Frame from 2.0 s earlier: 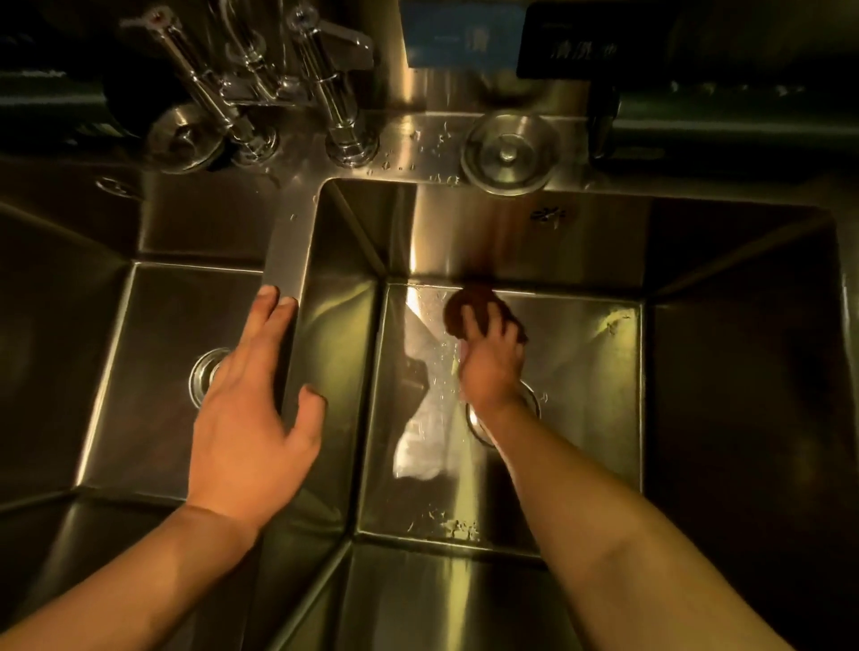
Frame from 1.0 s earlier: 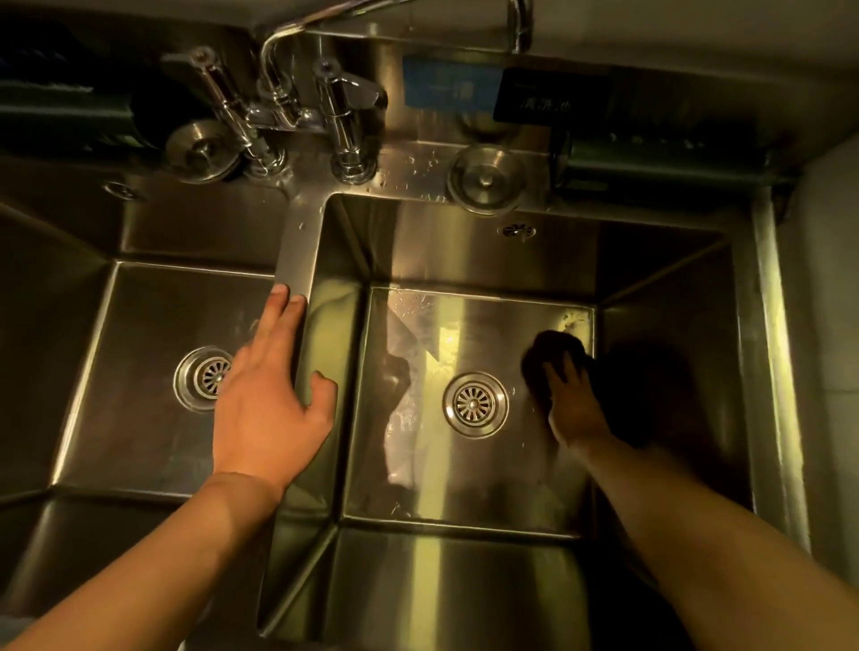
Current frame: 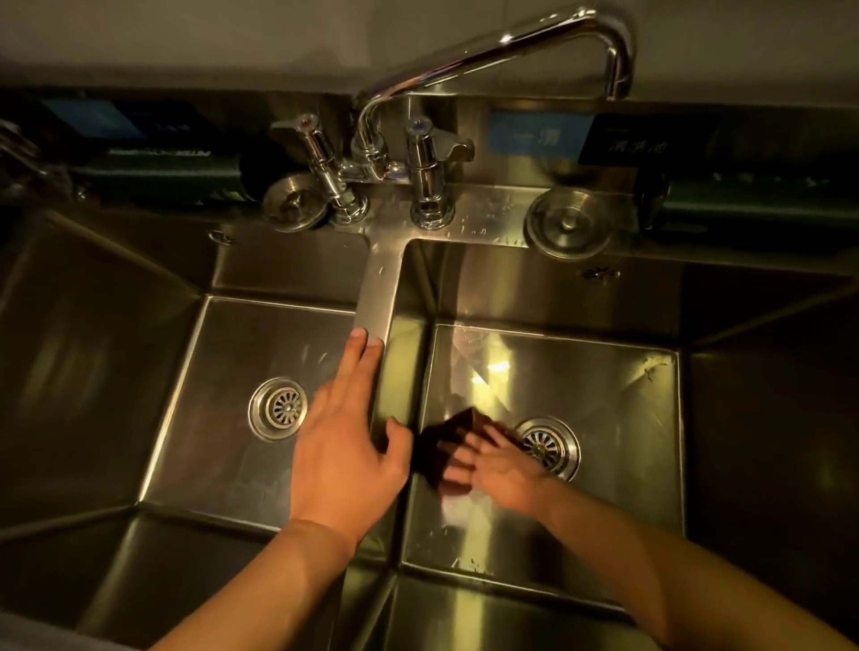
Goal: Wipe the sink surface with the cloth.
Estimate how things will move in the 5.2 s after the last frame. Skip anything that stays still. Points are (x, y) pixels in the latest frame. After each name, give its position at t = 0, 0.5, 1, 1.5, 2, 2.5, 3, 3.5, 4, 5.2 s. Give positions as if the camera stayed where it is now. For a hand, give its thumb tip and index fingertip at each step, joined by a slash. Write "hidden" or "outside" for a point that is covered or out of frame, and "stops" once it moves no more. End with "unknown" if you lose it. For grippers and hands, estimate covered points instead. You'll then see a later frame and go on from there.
dark reddish-brown cloth: (456, 446) (487, 350) (617, 461) (477, 512) (572, 490) (547, 380) (441, 540) (487, 393) (456, 457) (580, 499)
right hand: (466, 474)/(440, 459) (493, 385)/(470, 352) (636, 521)/(609, 461) (467, 567)/(436, 548) (592, 548)/(557, 505) (535, 428)/(526, 376) (462, 565)/(436, 539) (508, 378)/(513, 340) (457, 508)/(429, 474) (599, 551)/(561, 508)

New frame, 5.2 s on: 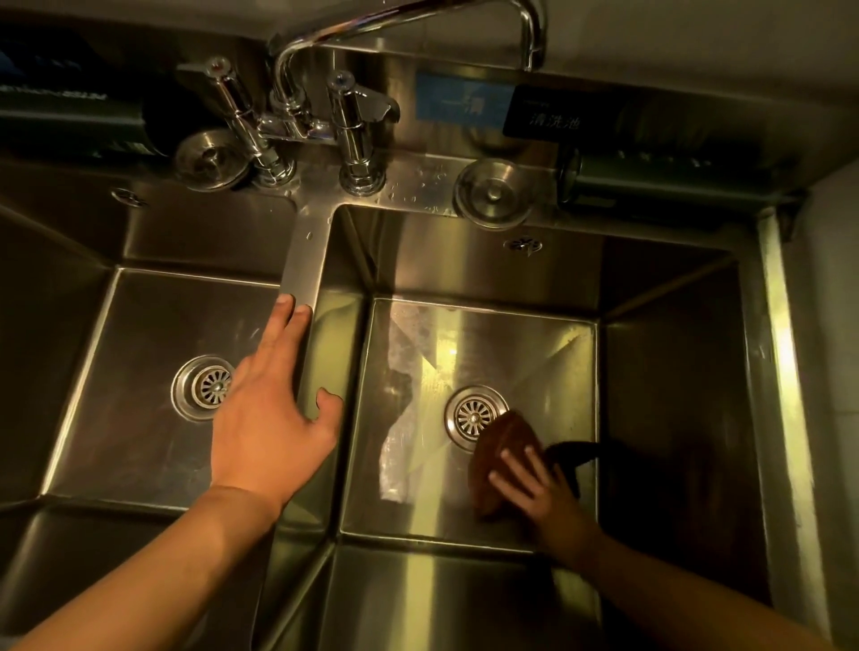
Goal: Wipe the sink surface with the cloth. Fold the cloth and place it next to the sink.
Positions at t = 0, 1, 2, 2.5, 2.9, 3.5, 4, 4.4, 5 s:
dark reddish-brown cloth: (509, 459) (535, 439) (597, 462) hidden hidden hidden hidden hidden hidden
left hand: (331, 393)/(305, 304) (330, 394)/(302, 306) (374, 431)/(360, 339) unknown
right hand: (524, 504)/(491, 468) (541, 479)/(527, 437) (639, 494)/(616, 412) unknown

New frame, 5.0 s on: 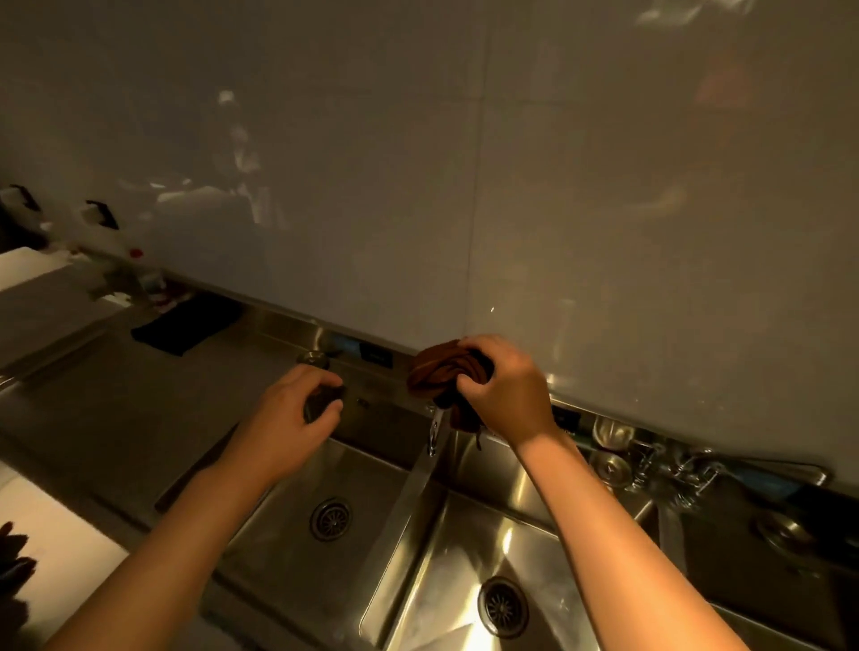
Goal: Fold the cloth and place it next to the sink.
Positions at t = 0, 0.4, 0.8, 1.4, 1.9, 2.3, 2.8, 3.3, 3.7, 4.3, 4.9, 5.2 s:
dark reddish-brown cloth: (448, 375) (434, 366) (380, 368) (318, 425) (195, 471) (125, 411) (90, 364) (103, 372) (100, 365) (117, 359) (119, 352) (119, 340)
left hand: (337, 408)/(341, 390) (338, 374)/(345, 363) (297, 363)/(305, 351) (263, 402)/(276, 386) (155, 458)/(179, 427) (86, 424)/(122, 393) (88, 363)/(89, 342) (102, 349)/(119, 345) (98, 345)/(101, 350) (114, 330)/(124, 334) (121, 320)/(102, 324) (121, 310)/(128, 313)
right hand: (462, 376)/(461, 345) (448, 371)/(451, 339) (391, 372)/(401, 342) (326, 433)/(344, 398) (202, 477)/(225, 439) (132, 420)/(150, 389) (85, 370)/(107, 357) (98, 372)/(119, 368) (129, 371)/(123, 362) (137, 341)/(143, 345) (161, 350)/(159, 350) (145, 342)/(145, 334)

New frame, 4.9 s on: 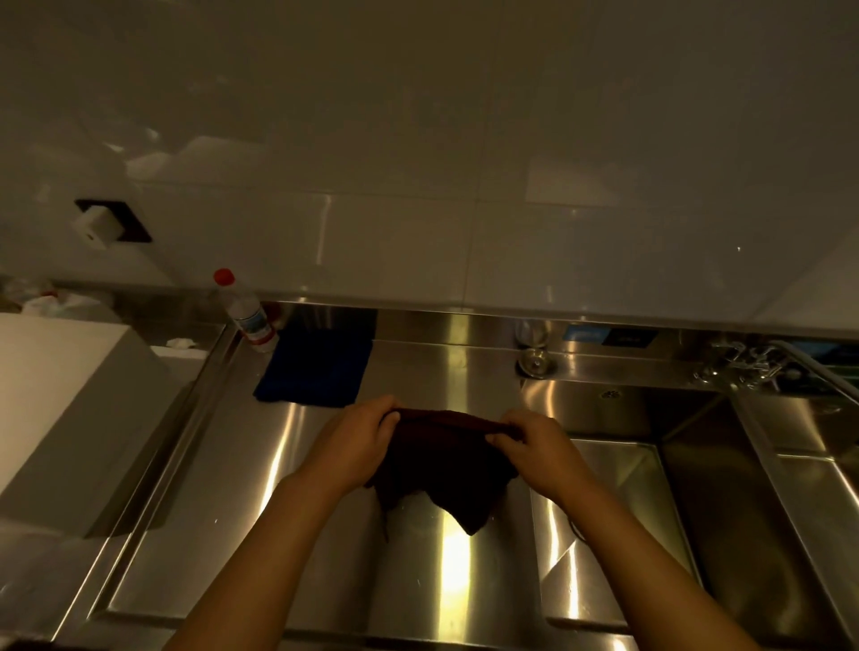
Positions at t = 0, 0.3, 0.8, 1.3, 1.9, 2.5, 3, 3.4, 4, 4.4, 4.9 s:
dark reddish-brown cloth: (440, 463) (445, 447) (452, 478) (454, 468) (467, 482) (452, 462) (452, 433) (461, 427) (460, 444) (463, 449) (459, 438)
left hand: (396, 411)/(393, 431) (406, 397)/(423, 399) (449, 435)/(445, 428) (413, 433)/(418, 423) (457, 460)/(459, 427) (386, 441)/(378, 446) (393, 366)/(397, 364) (443, 448)/(447, 425) (425, 484)/(439, 477) (436, 461)/(441, 444) (427, 445)/(437, 438)
right hand: (489, 436)/(493, 438) (486, 436)/(486, 425) (445, 439)/(438, 430) (499, 451)/(495, 448) (471, 427)/(461, 418) (523, 421)/(513, 412) (511, 391)/(511, 388) (492, 457)/(498, 439) (487, 510)/(479, 494) (499, 459)/(507, 441) (508, 451)/(498, 441)

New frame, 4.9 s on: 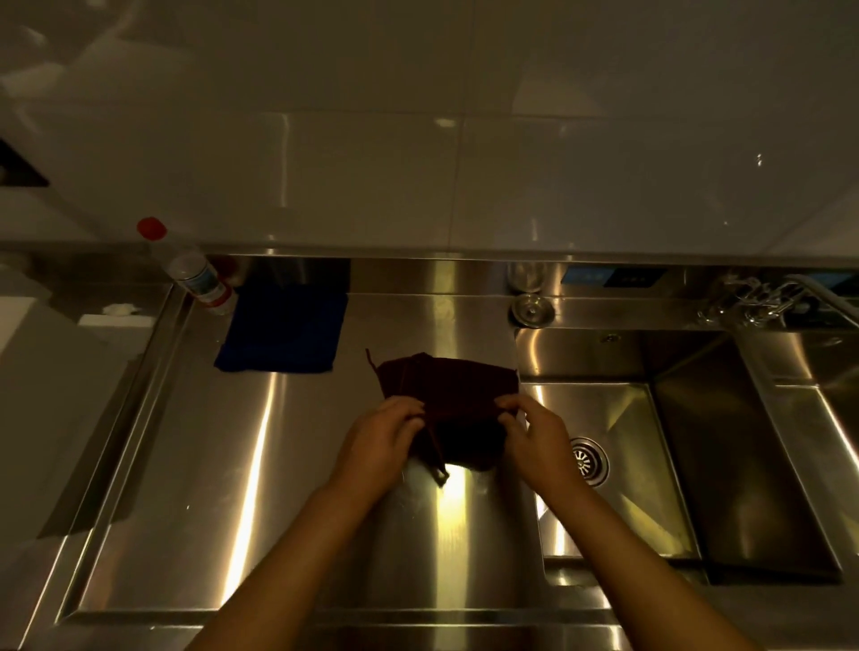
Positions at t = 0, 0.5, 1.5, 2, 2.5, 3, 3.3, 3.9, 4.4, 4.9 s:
dark reddish-brown cloth: (452, 407) (450, 494) (449, 487) (445, 470) (437, 438) (436, 442) (436, 434) (436, 418) (439, 420) (444, 451)
left hand: (416, 418)/(427, 409) (408, 559)/(412, 563) (379, 447)/(395, 404) (395, 411)/(395, 361) (398, 390)/(406, 360) (397, 573)/(406, 540) (386, 534)/(390, 532) (366, 381)/(366, 367) (389, 539)/(389, 513) (375, 559)/(375, 566)
right hand: (507, 417)/(496, 406) (480, 563)/(470, 558) (500, 455)/(497, 399) (477, 405)/(474, 355) (472, 392)/(466, 354) (459, 601)/(458, 578) (508, 526)/(493, 519) (513, 414)/(513, 412) (497, 515)/(504, 504) (554, 547)/(548, 550)

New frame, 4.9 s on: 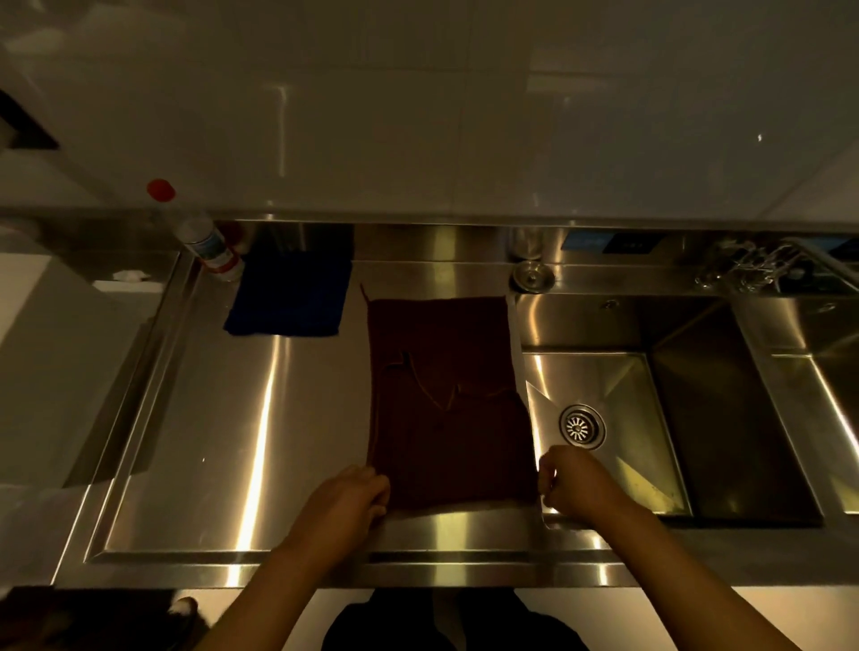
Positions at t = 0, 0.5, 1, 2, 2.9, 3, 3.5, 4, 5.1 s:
dark reddish-brown cloth: (447, 405) (443, 422) (443, 442) (443, 437) (442, 424) (442, 425) (440, 427) (444, 436) (443, 452)
left hand: (383, 502)/(383, 507) (401, 500)/(400, 472) (382, 551)/(375, 521) (371, 355)/(385, 351) (360, 436)/(366, 427) (370, 474)/(361, 462) (363, 520)/(351, 509) (359, 528)/(349, 521) (403, 558)/(409, 535)
right hand: (551, 493)/(546, 495) (486, 487)/(488, 461) (512, 538)/(508, 517) (505, 350)/(497, 350) (507, 426)/(512, 418) (494, 464)/(515, 461) (544, 501)/(534, 494) (550, 500)/(535, 500) (505, 551)/(503, 528)

